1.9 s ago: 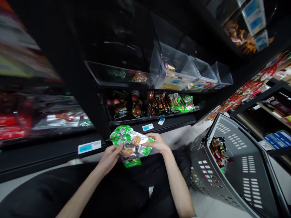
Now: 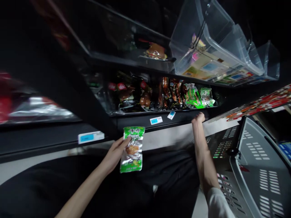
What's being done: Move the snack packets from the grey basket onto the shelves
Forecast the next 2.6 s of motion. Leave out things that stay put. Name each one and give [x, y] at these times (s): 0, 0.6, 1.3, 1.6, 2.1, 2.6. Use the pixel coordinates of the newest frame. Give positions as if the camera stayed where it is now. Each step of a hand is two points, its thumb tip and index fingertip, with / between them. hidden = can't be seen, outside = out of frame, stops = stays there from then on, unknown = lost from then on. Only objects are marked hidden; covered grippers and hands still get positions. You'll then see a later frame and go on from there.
green and silver snack packet: [132, 150] [137, 148] [146, 140] stops
left hand: [133, 137]/[134, 138] [135, 146]/[137, 136] [141, 152]/[137, 141] [139, 151]/[135, 143] [140, 155]/[139, 144] [141, 155]/[139, 143]
right hand: [200, 109]/[201, 110] [145, 135]/[148, 128] [149, 134]/[152, 131] [153, 130]/[153, 129] stops

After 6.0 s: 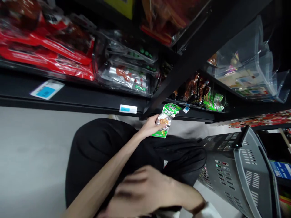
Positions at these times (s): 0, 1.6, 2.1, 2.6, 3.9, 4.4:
green and silver snack packet: [165, 121] hidden [224, 106] [222, 104] stops
left hand: [167, 125]/[165, 119] [167, 131]/[163, 130] unknown

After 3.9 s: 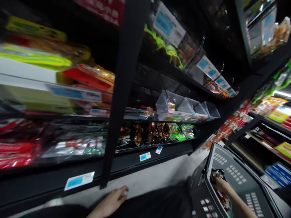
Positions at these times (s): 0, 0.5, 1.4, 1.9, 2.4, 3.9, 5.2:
dark snack packet with red logo: hidden hidden [225, 155] [160, 165] [130, 186] [132, 187] [126, 192]
left hand: [126, 196]/[129, 193] [123, 197]/[129, 193] [121, 199]/[127, 196] [126, 182]/[133, 174] [132, 194]/[136, 172] [129, 184]/[131, 179] [126, 177]/[125, 179]

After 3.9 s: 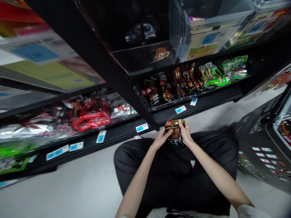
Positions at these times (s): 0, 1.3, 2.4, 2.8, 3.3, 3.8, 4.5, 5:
left hand: [172, 130]/[173, 127] [167, 125]/[168, 127] [162, 123]/[163, 128] [162, 123]/[163, 128] [162, 123]/[163, 129] [162, 123]/[162, 129] [163, 123]/[164, 127] [163, 124]/[165, 127]

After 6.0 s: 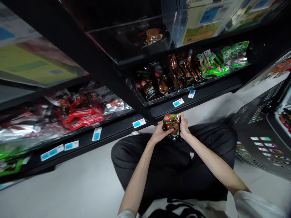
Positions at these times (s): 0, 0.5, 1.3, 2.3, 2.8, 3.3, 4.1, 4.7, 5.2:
dark snack packet with red logo: [172, 127] [173, 127] [172, 126] [166, 122] [165, 125] [165, 128] [166, 127] [168, 119] [159, 121]
left hand: [174, 129]/[172, 122] [175, 131]/[172, 123] [174, 130]/[171, 123] [163, 119]/[164, 117] [154, 116]/[158, 120] [155, 116]/[157, 117] [155, 116]/[158, 116] [167, 121]/[167, 115] [154, 117]/[162, 116]
right hand: [183, 112]/[176, 119] [182, 111]/[177, 120] [182, 112]/[176, 119] [167, 123]/[169, 118] [167, 128]/[167, 122] [167, 130]/[165, 126] [166, 128]/[165, 124] [172, 117]/[168, 117] [169, 121]/[168, 120]

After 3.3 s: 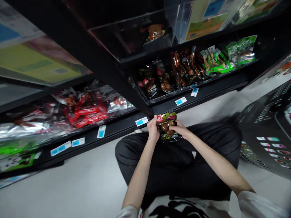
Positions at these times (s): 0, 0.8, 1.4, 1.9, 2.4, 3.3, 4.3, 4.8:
dark snack packet with red logo: [168, 127] [168, 126] [170, 117] [162, 119] [172, 118] [177, 85] [166, 87] [166, 87]
left hand: [157, 115]/[160, 116] [157, 114]/[161, 114] [169, 120]/[169, 114] [157, 116]/[164, 115] [165, 118]/[166, 116] [157, 123]/[162, 122] [172, 124]/[172, 123] [174, 127]/[172, 125]
right hand: [169, 128]/[167, 125] [169, 127]/[168, 123] [174, 116]/[170, 115] [172, 120]/[170, 118] [171, 121]/[173, 113] [172, 84]/[168, 82] [206, 115]/[205, 114] [210, 118]/[206, 118]

